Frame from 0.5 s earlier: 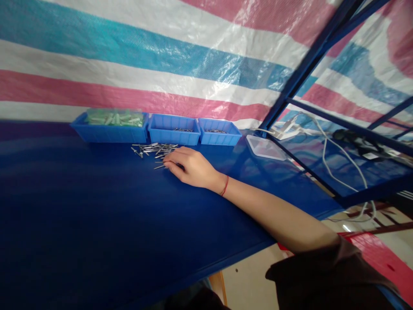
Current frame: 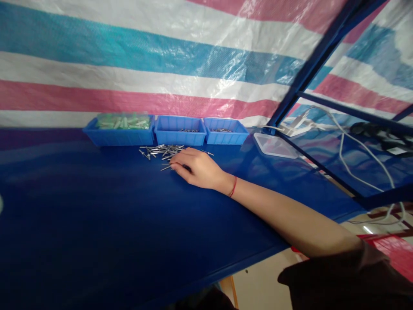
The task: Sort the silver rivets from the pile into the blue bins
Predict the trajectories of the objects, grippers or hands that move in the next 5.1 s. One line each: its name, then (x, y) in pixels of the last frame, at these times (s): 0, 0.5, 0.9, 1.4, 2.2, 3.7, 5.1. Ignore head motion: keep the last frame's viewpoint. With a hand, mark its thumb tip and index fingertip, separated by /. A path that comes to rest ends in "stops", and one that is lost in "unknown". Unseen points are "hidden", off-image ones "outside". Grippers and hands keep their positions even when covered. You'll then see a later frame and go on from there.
silver rivet: hidden (174, 154) (165, 161) (165, 163) (174, 143) hidden hidden
right hand: (173, 166)/(171, 169) (177, 155)/(173, 157) (167, 165)/(162, 165) (165, 168)/(163, 171) (183, 142)/(182, 145) (162, 171)/(158, 175) (225, 121)/(225, 117)

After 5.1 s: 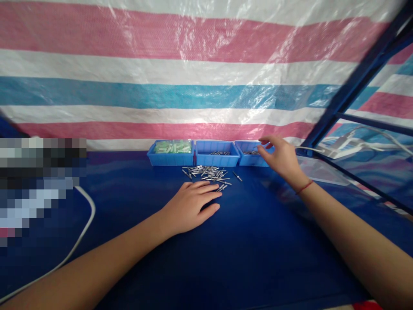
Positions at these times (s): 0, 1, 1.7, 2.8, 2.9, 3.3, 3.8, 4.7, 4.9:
silver rivet: hidden hidden hidden hidden hidden (210, 192) (212, 182) (215, 176) (213, 179)
left hand: (219, 206)/(224, 197) (208, 186)/(208, 183) (206, 184)/(208, 185) (214, 194)/(214, 187) (211, 191)/(211, 191) (204, 187)/(207, 190) (209, 185)/(210, 185) (204, 181)/(206, 181) (205, 182)/(208, 184)
right hand: (260, 146)/(259, 142) (212, 189)/(207, 191) (215, 186)/(212, 186) (253, 150)/(253, 146) (248, 152)/(247, 149) (215, 195)/(215, 193) (213, 185)/(212, 190) (218, 180)/(215, 177) (216, 182)/(215, 182)

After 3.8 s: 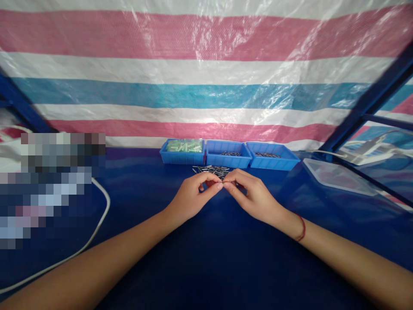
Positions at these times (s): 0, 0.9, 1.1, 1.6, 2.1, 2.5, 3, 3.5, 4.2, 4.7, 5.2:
silver rivet: (223, 183) (227, 176) (225, 179) (277, 143) hidden hidden hidden hidden hidden hidden hidden
left hand: (221, 185)/(221, 185) (216, 181)/(217, 180) (216, 181)/(219, 184) (213, 179)/(218, 178) (205, 176)/(207, 172) (210, 180)/(210, 181) (209, 179)/(207, 181) (219, 179)/(216, 182) (222, 184)/(225, 187) (223, 185)/(223, 182) (221, 185)/(219, 178)
right hand: (225, 185)/(224, 190) (230, 180)/(226, 178) (228, 182)/(227, 183) (277, 147)/(276, 144) (255, 158)/(252, 154) (232, 180)/(228, 180) (230, 183)/(226, 182) (224, 186)/(223, 186) (227, 182)/(228, 185) (228, 183)/(227, 180) (228, 178)/(225, 183)

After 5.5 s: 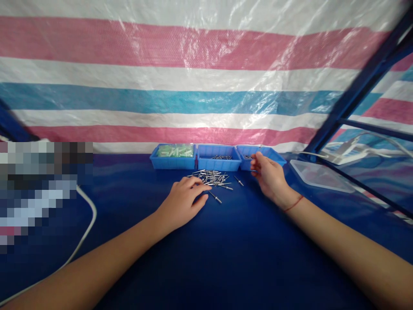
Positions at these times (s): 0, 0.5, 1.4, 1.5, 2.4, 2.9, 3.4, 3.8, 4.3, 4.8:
silver rivet: (216, 198) (216, 198) (212, 188) (212, 187) (217, 184) (263, 147) hidden hidden hidden hidden
left hand: (206, 195)/(212, 190) (211, 197)/(213, 198) (208, 188)/(210, 189) (208, 187)/(209, 188) (209, 188)/(210, 190) (193, 175)/(196, 173) (198, 185)/(198, 187) (212, 192)/(212, 188) (208, 187)/(207, 189) (206, 186)/(207, 187)
right hand: (254, 152)/(252, 158) (225, 171)/(226, 185) (211, 194)/(207, 196) (211, 194)/(208, 192) (217, 188)/(217, 188) (258, 149)/(259, 151) (236, 169)/(233, 169) (214, 195)/(211, 197) (213, 194)/(211, 197) (219, 187)/(215, 185)

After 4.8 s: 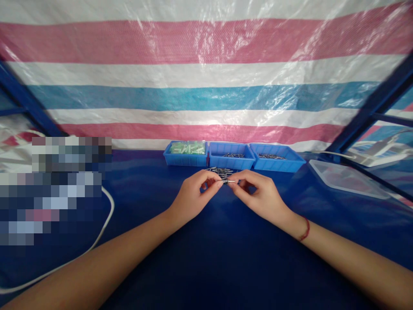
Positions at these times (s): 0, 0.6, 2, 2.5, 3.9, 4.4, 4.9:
silver rivet: (228, 182) (258, 153) hidden hidden hidden hidden hidden
silver rivet: hidden hidden (224, 179) (225, 183) (267, 158) hidden hidden
left hand: (219, 183)/(220, 184) (213, 178)/(217, 175) (219, 183)/(223, 174) (224, 187)/(229, 180) (221, 184)/(225, 181) (224, 184)/(224, 179) (221, 180)/(220, 182)
right hand: (232, 185)/(229, 183) (263, 156)/(261, 159) (230, 183)/(228, 181) (228, 185)/(227, 186) (276, 150)/(264, 163) (256, 160)/(251, 173) (239, 177)/(239, 184)

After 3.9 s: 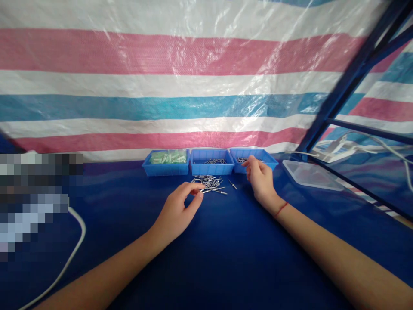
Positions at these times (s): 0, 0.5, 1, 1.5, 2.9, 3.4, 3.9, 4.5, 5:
silver rivet: hidden hidden (206, 189) (212, 189) (231, 164) hidden hidden hidden hidden
right hand: (250, 155)/(242, 167) (234, 166)/(231, 178) (218, 184)/(219, 191) (214, 191)/(212, 191) (229, 171)/(226, 174) (244, 161)/(238, 170) (219, 185)/(216, 183) (217, 187)/(217, 188) (217, 189)/(216, 190)

